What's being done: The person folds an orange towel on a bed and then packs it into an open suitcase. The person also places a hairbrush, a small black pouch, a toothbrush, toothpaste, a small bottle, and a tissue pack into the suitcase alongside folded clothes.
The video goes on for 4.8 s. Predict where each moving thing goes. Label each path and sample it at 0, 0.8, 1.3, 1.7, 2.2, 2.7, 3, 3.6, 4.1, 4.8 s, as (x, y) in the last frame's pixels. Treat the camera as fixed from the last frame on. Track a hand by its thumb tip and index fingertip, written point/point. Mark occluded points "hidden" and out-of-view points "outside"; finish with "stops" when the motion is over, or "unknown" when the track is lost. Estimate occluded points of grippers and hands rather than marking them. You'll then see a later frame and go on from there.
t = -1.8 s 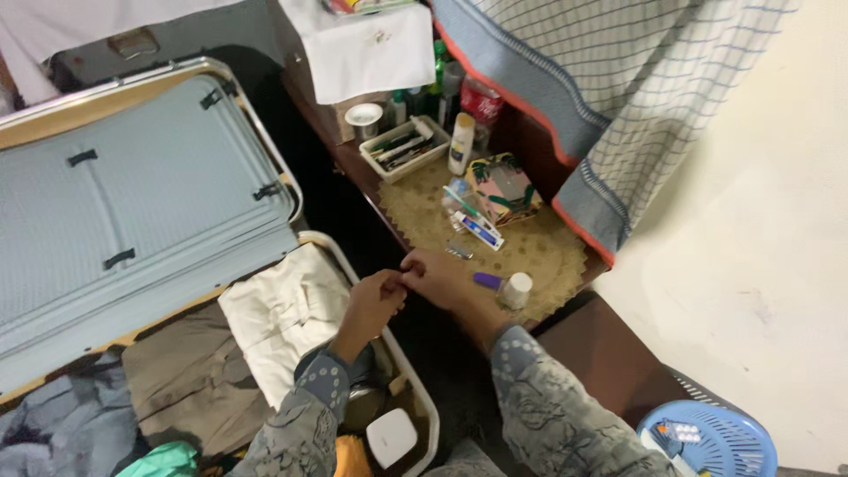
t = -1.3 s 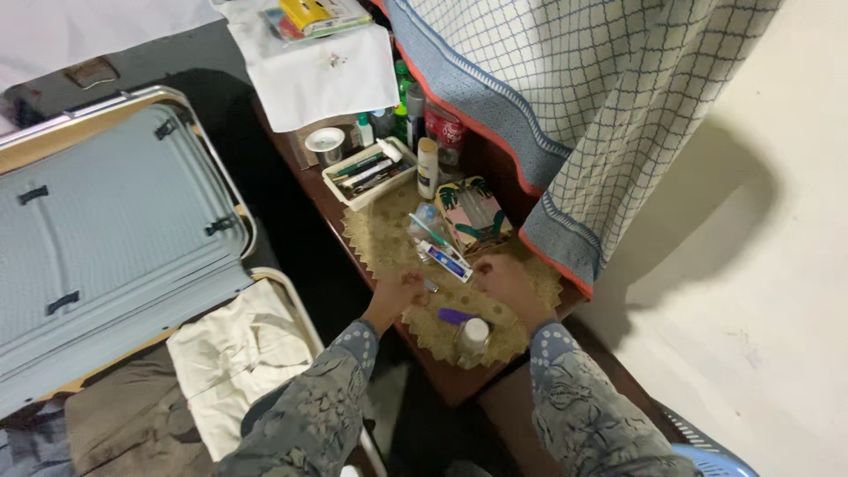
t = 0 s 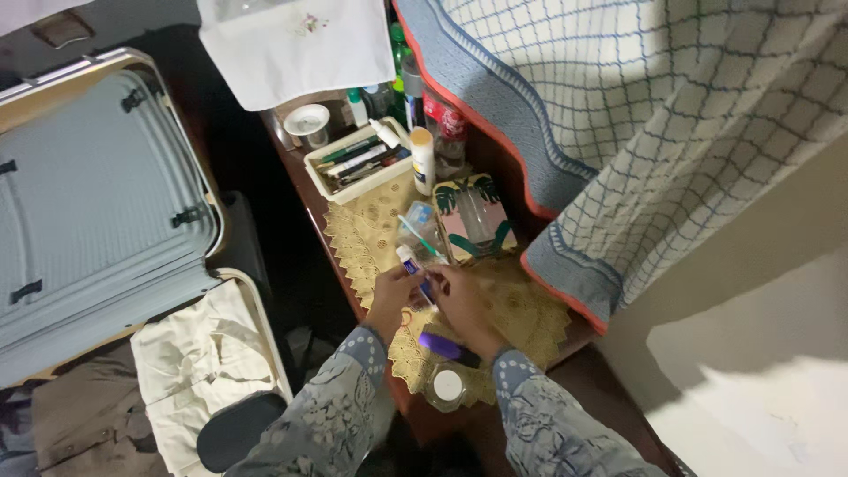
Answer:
blue and white toothpaste tube: (417, 277) (334, 306) (244, 382) (131, 472) outside outside outside outside stops
green and white toothbrush: (424, 241) (424, 241) (424, 241) (424, 241) (424, 241) (424, 241) (424, 241) (424, 241) (424, 241) (424, 261)
left hand: (420, 273)/(423, 270) (340, 301)/(350, 294) (222, 390)/(238, 370) outside/(108, 456) outside outside outside (254, 385)/(258, 367) (391, 293)/(397, 276) (417, 263)/(422, 255)
right hand: (430, 282)/(429, 272) (379, 272)/(387, 256) (281, 364)/(282, 353) (169, 474)/(174, 451) outside outside outside (253, 385)/(261, 368) (443, 302)/(449, 292) (459, 299)/(459, 296)

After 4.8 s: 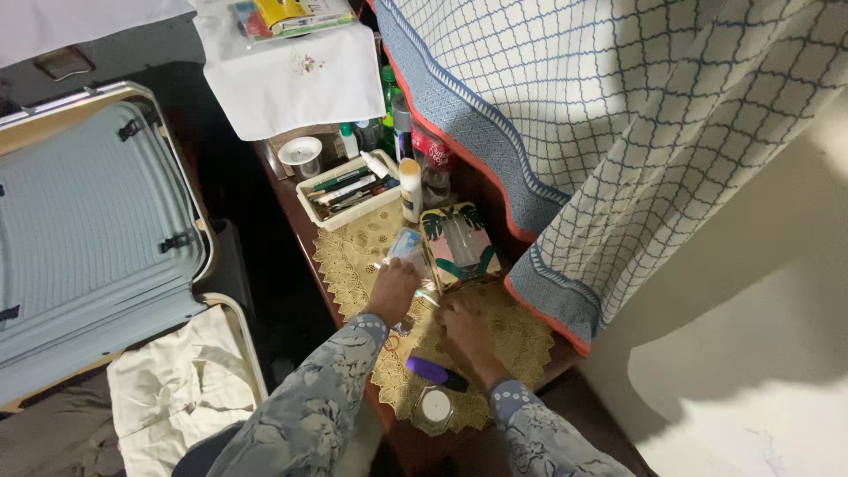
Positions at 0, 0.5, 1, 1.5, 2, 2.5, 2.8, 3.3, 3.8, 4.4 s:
green and white toothbrush: (415, 288) (387, 292) (124, 447) outside outside outside outside outside stops
left hand: (407, 290)/(413, 282) (350, 295)/(354, 285) outside/(61, 459) outside outside outside outside outside (282, 416)/(285, 387) (393, 338)/(393, 313)
right hand: (450, 325)/(449, 323) (424, 299)/(423, 281) (210, 427)/(203, 414) outside outside outside outside outside (286, 381)/(288, 364) (405, 334)/(411, 329)

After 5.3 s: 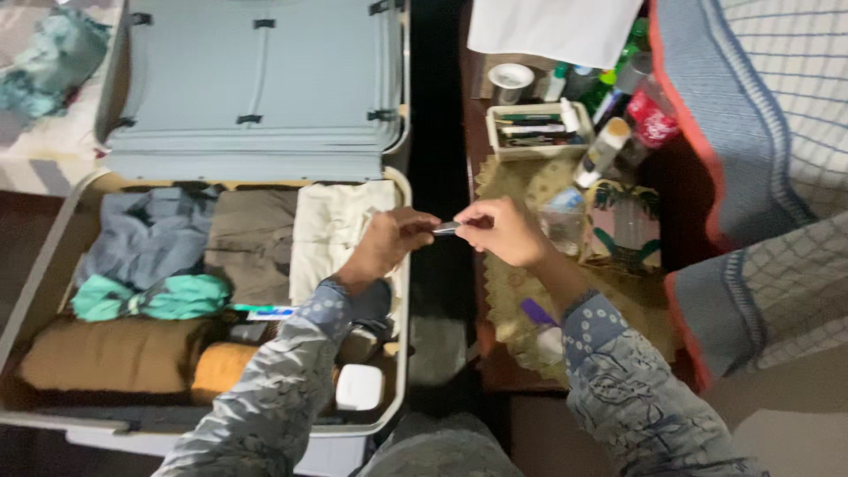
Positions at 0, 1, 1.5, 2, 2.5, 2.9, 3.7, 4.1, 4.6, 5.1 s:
metal nail clipper: (447, 229) (320, 323) (309, 321) (298, 295) (295, 303) hidden hidden hidden hidden hidden
clear bag of cotton swabs: (562, 231) (562, 231) (562, 231) (562, 231) (562, 231) (562, 231) (562, 231) (562, 231) (553, 231) (535, 226)
left hand: (431, 240)/(436, 221) (307, 323)/(310, 313) (298, 324)/(301, 315) (291, 295)/(290, 289) (287, 298)/(290, 295) (308, 274)/(312, 269) (511, 261)/(517, 252) (533, 237)/(534, 227) (542, 232)/(536, 228) (521, 227)/(522, 224)
right hand: (461, 231)/(460, 226) (333, 328)/(334, 320) (318, 322)/(319, 314) (305, 296)/(307, 290) (304, 296)/(304, 295) (313, 274)/(317, 271) (535, 259)/(545, 256) (558, 281)/(561, 265) (544, 273)/(551, 253) (551, 241)/(557, 221)

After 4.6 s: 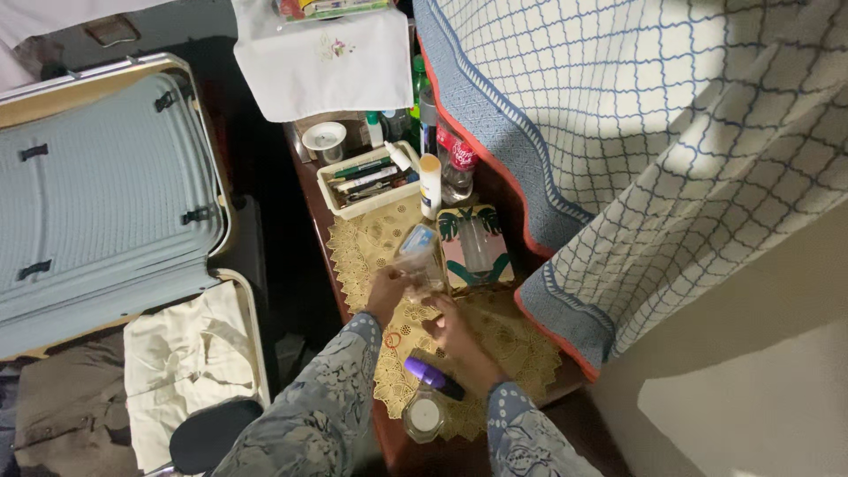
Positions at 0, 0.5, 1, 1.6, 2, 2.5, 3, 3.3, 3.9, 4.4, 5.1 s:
clear bag of cotton swabs: (419, 276) (375, 295) (189, 439) outside outside outside outside outside outside (243, 455) (254, 455)
left hand: (412, 277)/(407, 274) (365, 298)/(369, 293) (191, 428)/(203, 415) outside/(148, 470) outside outside outside outside outside outside/(257, 457) (268, 462)/(270, 467)
right hand: (422, 323)/(423, 299) (394, 307)/(397, 281) (197, 443)/(210, 428) outside outside outside outside/(157, 476) outside (231, 458)/(231, 451) (237, 431)/(232, 415) (233, 447)/(234, 432)

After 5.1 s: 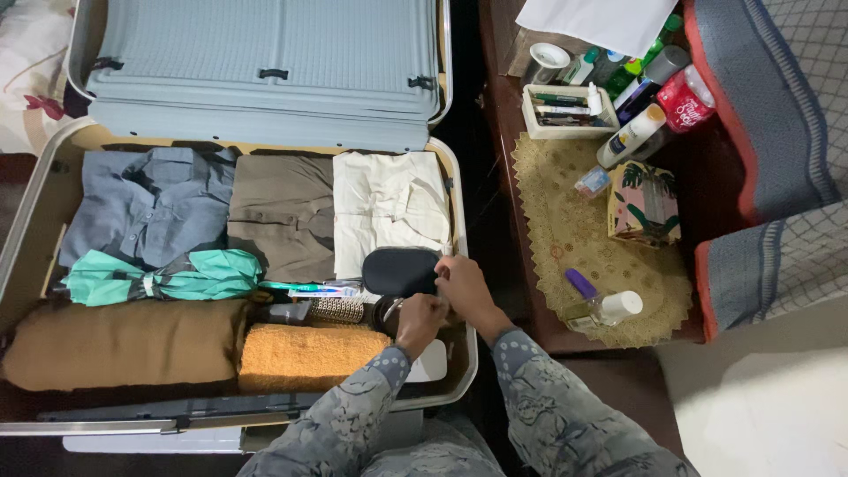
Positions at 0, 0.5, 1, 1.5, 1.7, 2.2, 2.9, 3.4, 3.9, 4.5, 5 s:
small clear box with blue label: (592, 183) (592, 183) (592, 183) (592, 183) (592, 183) (592, 183) (573, 190) (552, 191) (426, 228) (367, 302) (361, 278)
left hand: (446, 306)/(440, 311) (444, 309)/(434, 310) (451, 314)/(450, 312) (451, 301)/(444, 298) (472, 272)/(464, 264) (577, 213)/(575, 211) (582, 197)/(574, 199) (544, 201)/(539, 190) (397, 226)/(395, 212) (345, 303)/(347, 293) (341, 279)/(340, 270)
right hand: (438, 280)/(440, 270) (438, 285)/(440, 281) (430, 282)/(449, 255) (437, 264)/(443, 254) (471, 237)/(475, 229) (556, 203)/(573, 196) (568, 190)/(572, 182) (559, 196)/(559, 182) (446, 227)/(444, 211) (387, 298)/(387, 289) (382, 273)/(381, 267)

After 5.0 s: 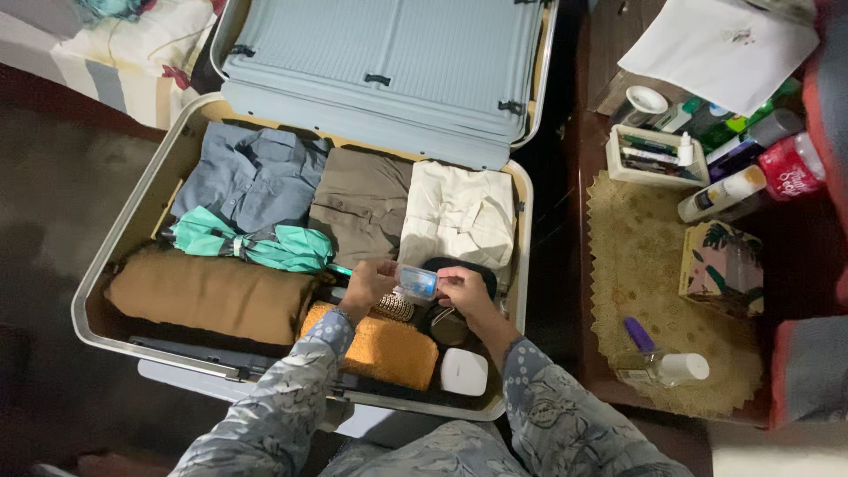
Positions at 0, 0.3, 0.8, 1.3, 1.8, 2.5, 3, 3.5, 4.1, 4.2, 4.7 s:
small clear box with blue label: (417, 282) (419, 307) (454, 321) (456, 326) (463, 328) (454, 325) stops
pink leaf-print tissue pack: (723, 268) (723, 268) (723, 268) (723, 268) (723, 268) (723, 268) (723, 268) (726, 267) (712, 262) (710, 247) (532, 211)
left hand: (398, 279)/(398, 271) (400, 308)/(400, 294) (436, 320)/(435, 306) (439, 318)/(436, 311) (459, 311)/(457, 298) (618, 316)/(623, 300) (696, 300)/(693, 272) (706, 301)/(698, 276) (705, 288)/(691, 266) (698, 284)/(678, 251) (455, 229)/(454, 224)
right hand: (439, 282)/(438, 276) (440, 302)/(437, 300) (475, 316)/(476, 314) (474, 325)/(475, 314) (480, 314)/(485, 303) (642, 304)/(647, 300) (725, 303)/(744, 301) (726, 296)/(753, 301) (735, 278)/(746, 277) (735, 267)/(748, 259) (597, 223)/(583, 199)

